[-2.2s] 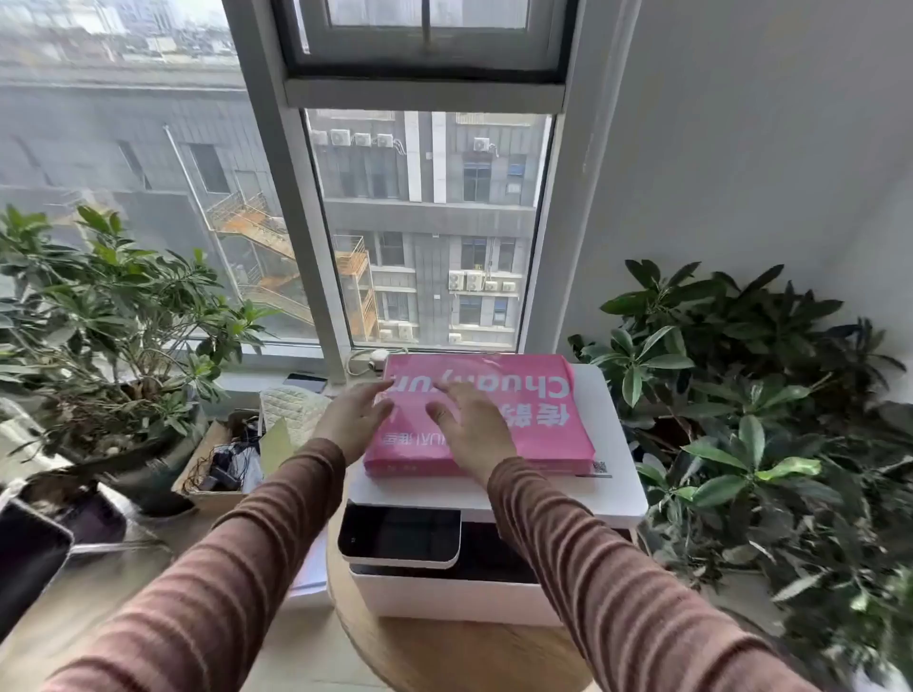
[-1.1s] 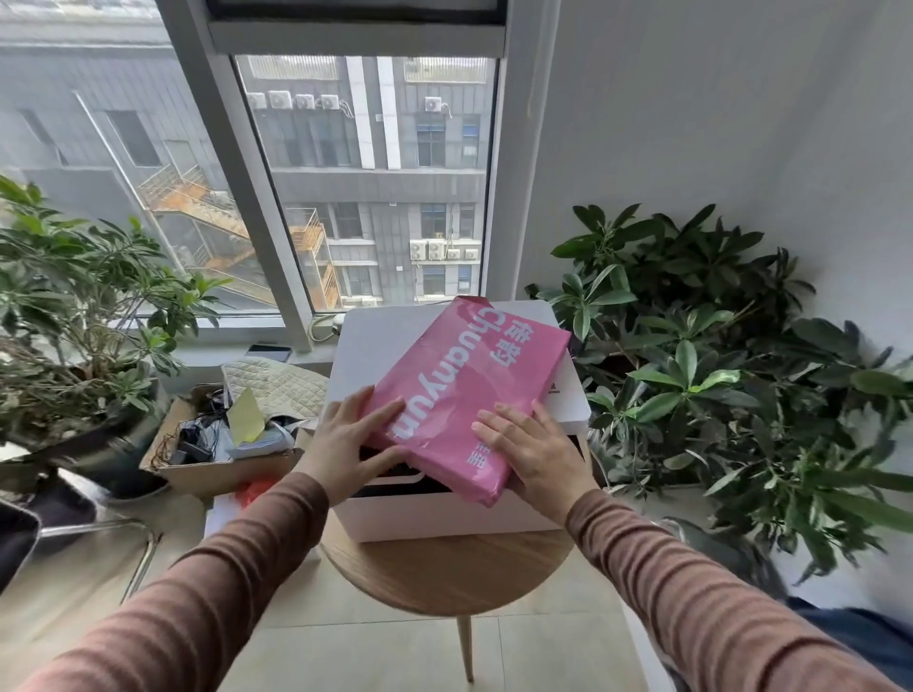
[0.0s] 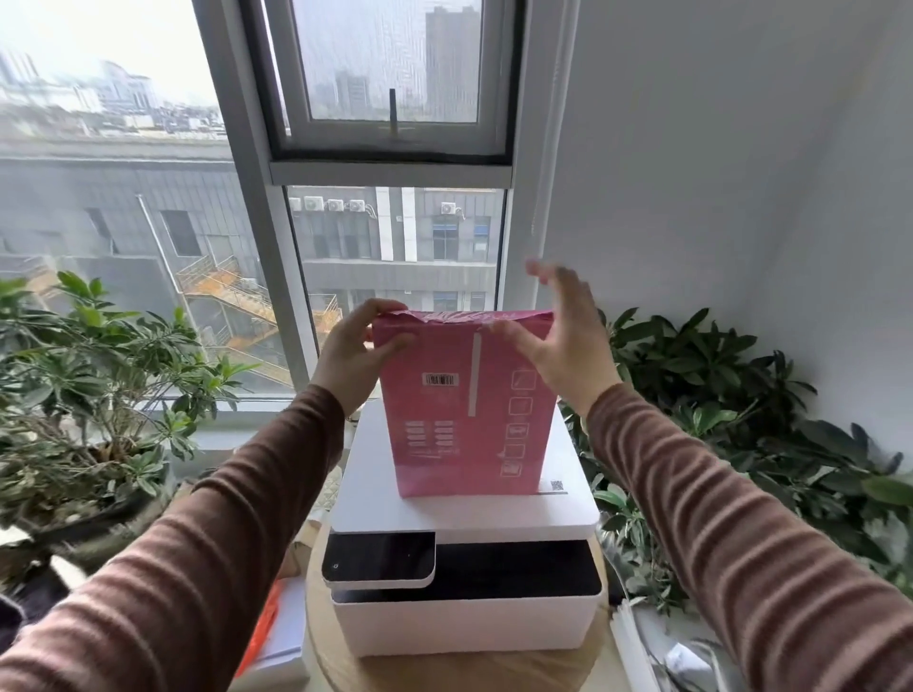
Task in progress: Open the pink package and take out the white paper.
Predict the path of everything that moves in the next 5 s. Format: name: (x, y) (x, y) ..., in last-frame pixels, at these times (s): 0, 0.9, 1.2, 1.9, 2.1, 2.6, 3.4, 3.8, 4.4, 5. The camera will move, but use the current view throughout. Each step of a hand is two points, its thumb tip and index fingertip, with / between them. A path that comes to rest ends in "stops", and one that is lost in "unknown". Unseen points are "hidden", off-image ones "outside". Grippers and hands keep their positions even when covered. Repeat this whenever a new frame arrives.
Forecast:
white paper sheet: hidden hidden hidden hidden hidden hidden hidden (454, 343) (452, 345) (462, 275)
left hand: (414, 337)/(407, 313) (414, 341)/(405, 322) (412, 341)/(404, 321) (412, 349)/(402, 328) (411, 351)/(404, 326) (442, 361)/(453, 300) (412, 340)/(418, 344) (413, 343)/(424, 344) (415, 344)/(425, 342) (420, 408)/(403, 374)
right hand: (494, 324)/(525, 273) (413, 311)/(438, 307) (438, 292)/(446, 297) (502, 331)/(514, 320) (500, 315)/(514, 316) (503, 286)/(511, 298) (480, 324)/(491, 328) (485, 329)/(461, 312) (475, 340)/(469, 334) (477, 206)/(492, 207)

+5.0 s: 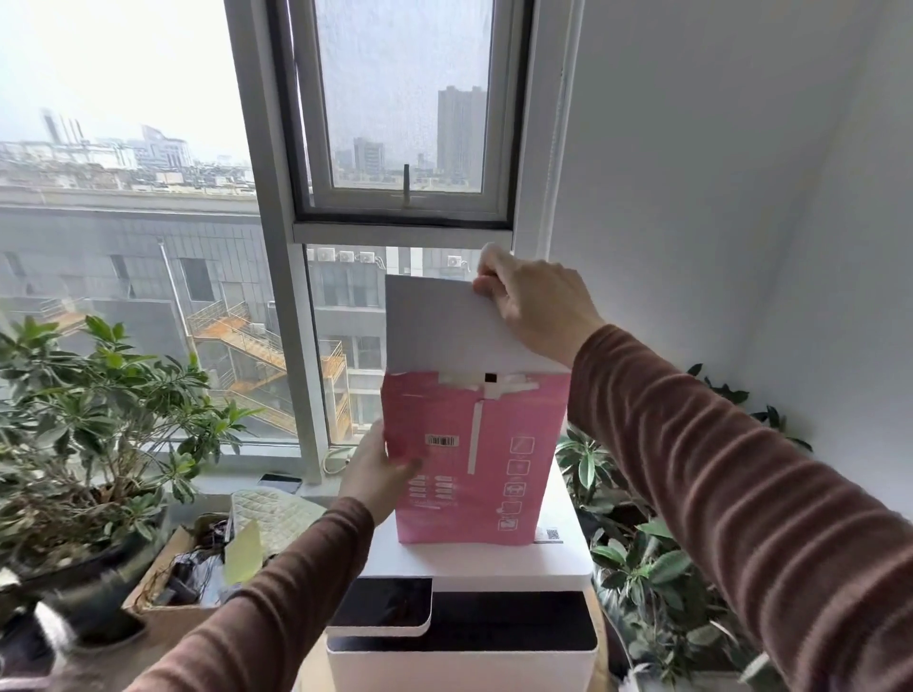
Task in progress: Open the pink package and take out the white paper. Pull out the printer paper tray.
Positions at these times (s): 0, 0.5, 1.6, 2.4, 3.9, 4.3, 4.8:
pink paper package: (471, 457) (489, 503) (385, 502) (386, 494) stops
white paper sheet: (464, 331) (462, 408) (467, 507) stops
printer paper tray: hidden hidden (433, 689) (433, 689) outside outside outside
left hand: (422, 453)/(408, 421) (419, 412)/(409, 411) (371, 524)/(358, 494) (375, 516)/(346, 483) (364, 679)/(345, 682) (362, 676)/outside (363, 677)/outside
right hand: (476, 278)/(489, 278) (429, 350)/(435, 357) (483, 563)/(483, 570) (478, 559)/(483, 575) (559, 679)/(567, 681) (564, 678)/outside (558, 680)/outside

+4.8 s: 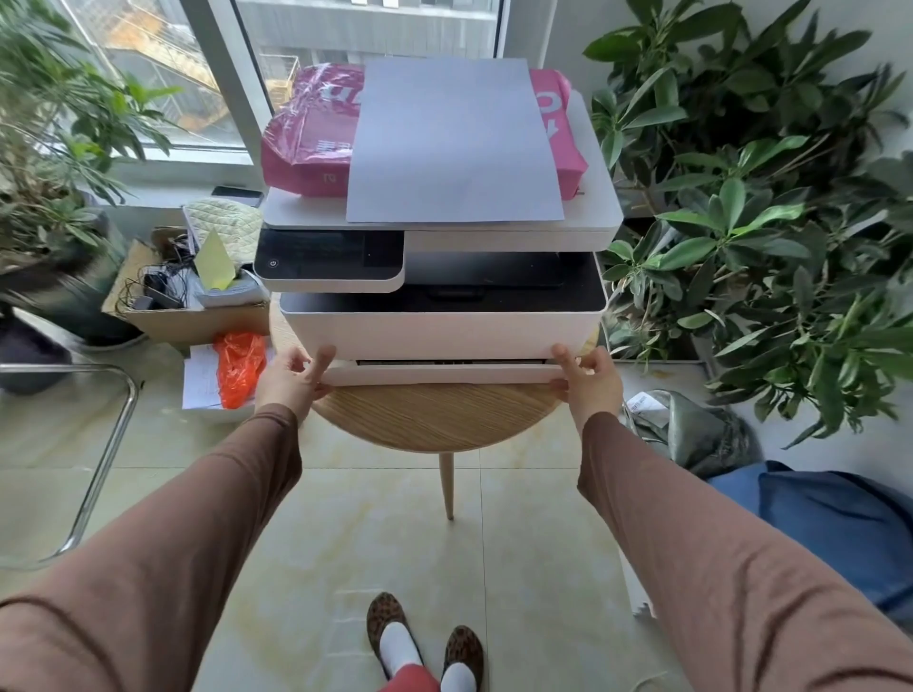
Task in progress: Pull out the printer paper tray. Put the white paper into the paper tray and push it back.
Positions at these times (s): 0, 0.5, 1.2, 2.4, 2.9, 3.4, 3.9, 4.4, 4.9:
white paper sheet: (452, 138) (452, 138) (452, 138) (453, 165) (455, 396) (457, 448) (454, 420) stops
printer paper tray: (444, 371) (449, 390) (451, 429) (453, 444) stops
left hand: (335, 340)/(312, 370) (330, 389)/(310, 409) (320, 467)/(307, 473) (376, 234)/(369, 214) (392, 497)/(379, 464) (392, 510)/(386, 493) (370, 471)/(382, 464) (379, 454)/(390, 451) (374, 450)/(382, 423)
right hand: (552, 341)/(578, 373) (560, 381)/(583, 405) (573, 461)/(589, 478) (541, 252)/(553, 229) (540, 494)/(541, 489) (536, 531)/(533, 506) (541, 468)/(527, 453) (533, 447)/(519, 442) (528, 440)/(519, 428)

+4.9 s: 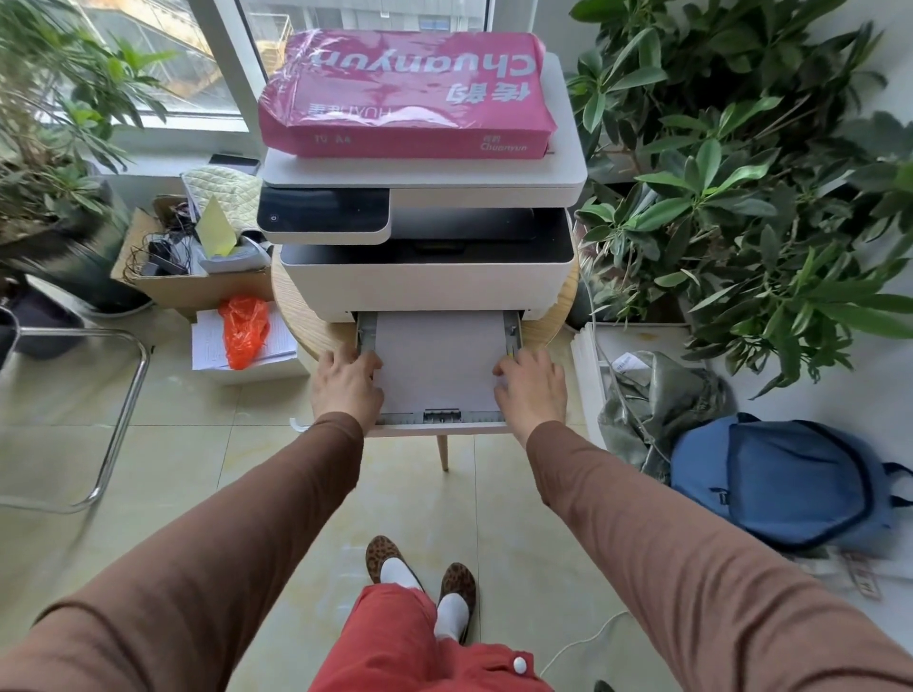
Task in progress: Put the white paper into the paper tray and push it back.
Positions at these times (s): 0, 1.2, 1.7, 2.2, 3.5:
printer paper tray: (441, 388) (441, 386) (441, 389) (441, 388) (440, 345)
left hand: (369, 391)/(376, 368) (381, 385)/(364, 361) (383, 380)/(365, 359) (382, 380)/(367, 357) (364, 354)/(285, 297)
right hand: (506, 381)/(499, 371) (503, 377)/(516, 356) (504, 374)/(512, 354) (509, 378)/(512, 355) (500, 357)/(566, 292)

